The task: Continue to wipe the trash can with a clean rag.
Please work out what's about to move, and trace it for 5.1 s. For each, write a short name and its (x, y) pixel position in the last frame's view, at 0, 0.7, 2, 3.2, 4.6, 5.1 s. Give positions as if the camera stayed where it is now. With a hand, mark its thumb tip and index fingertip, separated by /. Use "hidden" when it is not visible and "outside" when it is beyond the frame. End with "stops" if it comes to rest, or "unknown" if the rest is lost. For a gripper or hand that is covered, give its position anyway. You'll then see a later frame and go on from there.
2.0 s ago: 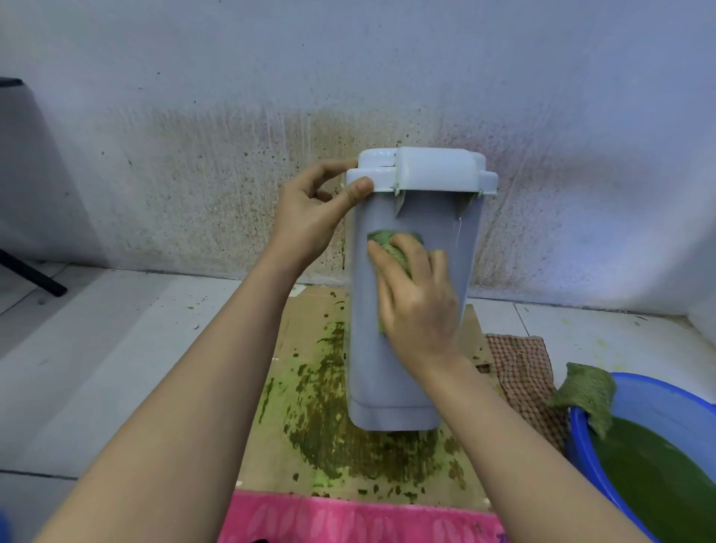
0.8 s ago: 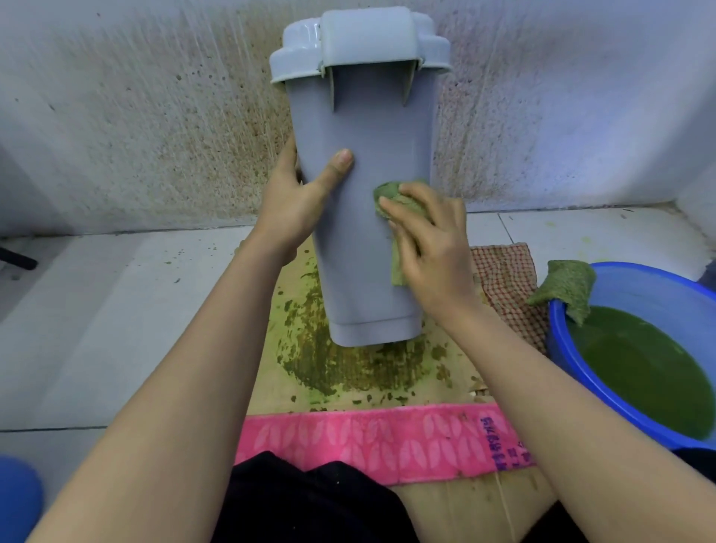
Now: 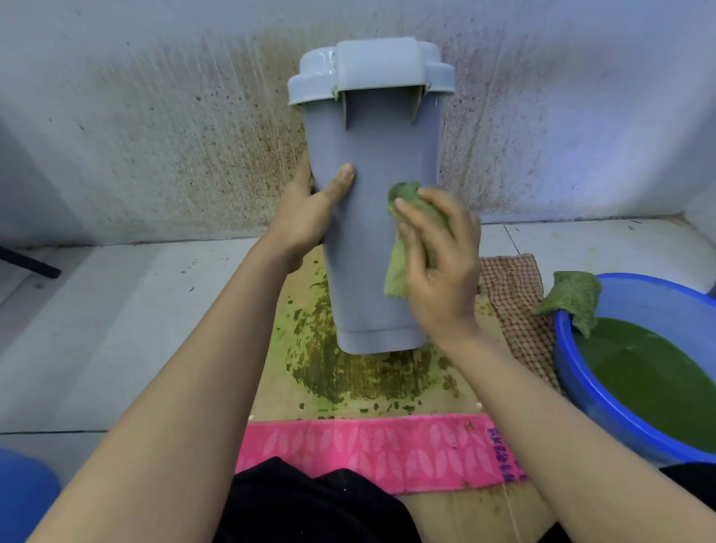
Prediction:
gray pedal trash can with white lid: (375, 196) (371, 200) (381, 275) (379, 240) (376, 259) (340, 250)
light green rag: (403, 233) (344, 180) (438, 390) (425, 135) (464, 173) (357, 208)
left hand: (349, 165)/(333, 151) (300, 115)/(342, 156) (326, 270)/(346, 260) (353, 132)/(314, 122) (373, 136)/(355, 119) (369, 122)/(326, 110)
right hand: (414, 224)/(407, 202) (357, 202)/(340, 191) (436, 355)/(427, 338) (419, 109)/(412, 130) (473, 139)/(480, 131) (380, 182)/(389, 153)

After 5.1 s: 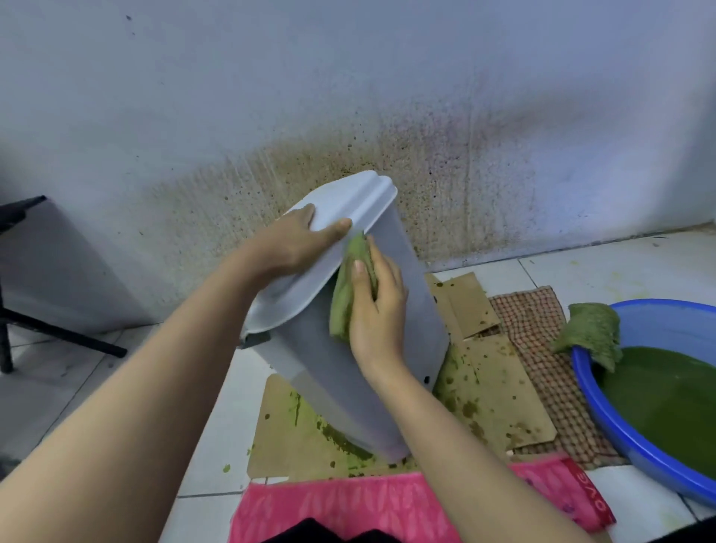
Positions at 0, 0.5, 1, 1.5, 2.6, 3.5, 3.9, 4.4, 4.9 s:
gray pedal trash can with white lid: (341, 319) (333, 303) (323, 297) (319, 298) stops
light green rag: (347, 286) (290, 305) (316, 253) (356, 214) (379, 262) (396, 357) (384, 403) (387, 411) (377, 399)
left hand: (348, 216)/(318, 205) (303, 207)/(293, 211) (285, 210)/(293, 206) (298, 212)/(300, 199) (292, 221)/(281, 201) (293, 225)/(275, 201) (292, 226)/(273, 201) stops
right hand: (361, 264)/(369, 236) (278, 320)/(291, 281) (302, 239)/(331, 215) (357, 200)/(361, 190) (386, 257)/(392, 240) (394, 363)/(402, 341) (378, 425)/(387, 391) (392, 454)/(377, 409) (384, 433)/(362, 402)

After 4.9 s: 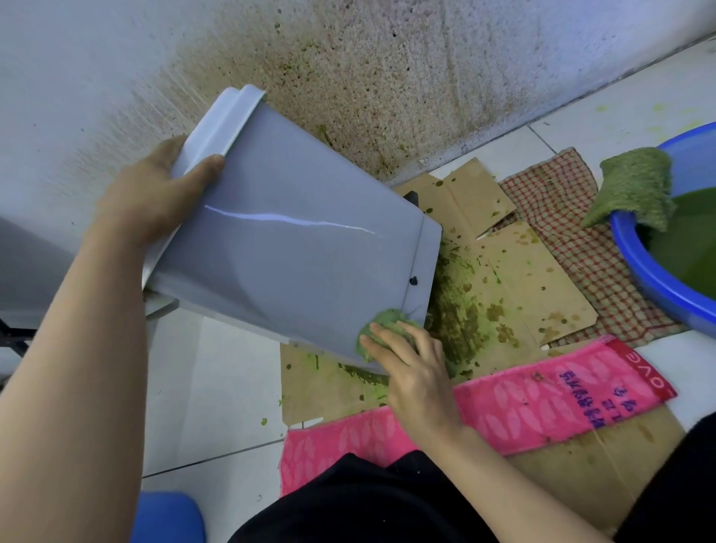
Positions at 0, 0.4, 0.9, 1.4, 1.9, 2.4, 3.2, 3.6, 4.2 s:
gray pedal trash can with white lid: (289, 232) (296, 231) (292, 228) (304, 227) (299, 228) (307, 238) (347, 265) (346, 259) (312, 237)
light green rag: (386, 330) (354, 282) (363, 286) (355, 258) (385, 218) (470, 241) (562, 163) (300, 182) (362, 62)
left hand: (215, 157)/(192, 136) (220, 153)/(195, 133) (220, 152)/(197, 131) (231, 145)/(197, 120) (233, 147)/(199, 122) (280, 133)/(234, 98) (329, 83)/(341, 75) (191, 211)/(225, 233) (166, 246)/(227, 292)
right hand: (402, 363)/(370, 337) (371, 311)/(350, 273) (361, 308)/(357, 268) (363, 250)/(362, 217) (390, 214)/(396, 194) (492, 209)/(456, 209) (556, 82)/(537, 83) (193, 201)/(226, 185) (302, 36)/(327, 50)

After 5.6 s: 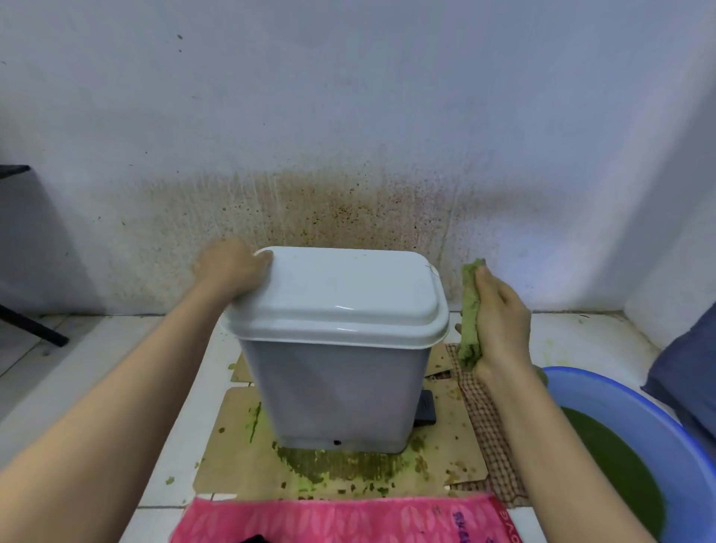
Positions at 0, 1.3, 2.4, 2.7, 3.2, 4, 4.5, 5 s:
gray pedal trash can with white lid: (338, 345) (347, 341) (343, 340) (340, 339) (342, 342) (345, 340) (343, 337) (357, 335)
light green rag: (470, 313) (445, 317) (426, 331) (425, 344) (454, 344) (430, 373) (441, 348) (451, 337)
left hand: (267, 247)/(247, 262) (368, 261)/(352, 241) (365, 261)/(351, 246) (364, 261)/(351, 249) (363, 261)/(349, 252) (362, 260)/(350, 252) (364, 261)/(354, 248) (408, 272)/(391, 253)
right hand: (479, 268)/(472, 276) (442, 279)/(459, 258) (451, 304)/(450, 281) (437, 315)/(447, 288) (476, 318)/(488, 300) (447, 339)/(456, 338) (456, 318)/(457, 313) (445, 297)/(450, 298)

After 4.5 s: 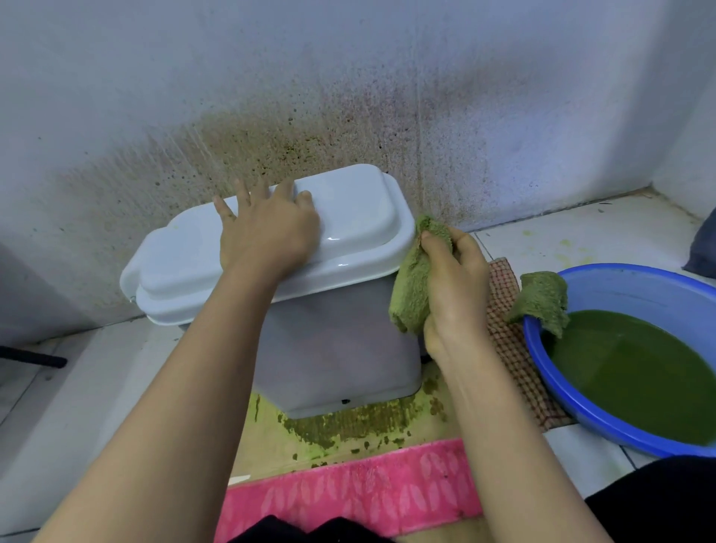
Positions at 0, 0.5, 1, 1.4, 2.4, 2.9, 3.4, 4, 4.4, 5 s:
gray pedal trash can with white lid: (300, 293) (305, 287) (302, 285) (301, 284) (306, 289) (305, 291) (305, 283) stops
light green rag: (414, 278) (426, 262) (418, 235) (426, 236) (428, 287) (404, 286) (417, 294) (435, 294) (415, 296) (425, 262)
left hand: (296, 194)/(288, 183) (346, 192)/(330, 175) (354, 174)/(340, 169) (352, 174)/(338, 177) (350, 170)/(336, 176) (352, 171)/(337, 178) (351, 170)/(339, 180) (351, 171)/(339, 175) stops
right hand: (425, 236)/(425, 229) (410, 214)/(415, 213) (401, 191)/(405, 193) (403, 179)/(396, 184) (407, 223)/(395, 224) (382, 253)/(384, 250) (405, 268)/(401, 262) (437, 258)/(433, 249) (420, 260)/(416, 253) (422, 215)/(418, 211)

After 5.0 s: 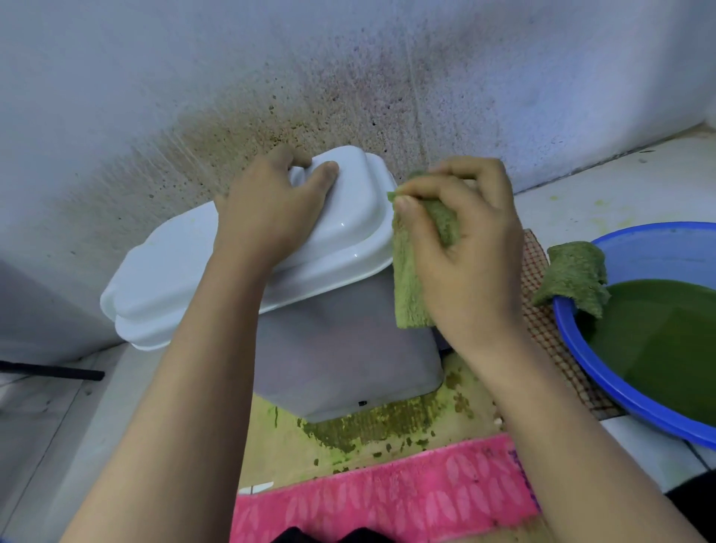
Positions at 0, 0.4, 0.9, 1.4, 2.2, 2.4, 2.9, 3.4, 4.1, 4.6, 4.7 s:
gray pedal trash can with white lid: (289, 286) (294, 289) (295, 289) (215, 322) (213, 315) (209, 307) (215, 310) (209, 304) (198, 310) (198, 309) (204, 307)
light green rag: (416, 255) (461, 255) (381, 266) (349, 269) (94, 279) (122, 233) (100, 273) (156, 225) (245, 254) (275, 292) (283, 301)
left hand: (328, 155)/(315, 160) (325, 157)/(313, 164) (388, 156)/(348, 158) (155, 195)/(157, 163) (68, 189)/(90, 174) (62, 190)/(85, 168) (55, 189)/(77, 173) (77, 171)/(97, 169) (82, 189)/(85, 181) (81, 193)/(80, 178) (86, 189)/(84, 176)
right hand: (405, 199)/(400, 195) (451, 169)/(445, 174) (392, 180)/(365, 195) (385, 203)/(345, 219) (90, 259)/(105, 225) (117, 210)/(127, 182) (97, 259)/(107, 237) (160, 188)/(157, 206) (220, 232)/(263, 230) (281, 287)/(295, 259) (290, 293)/(303, 266)

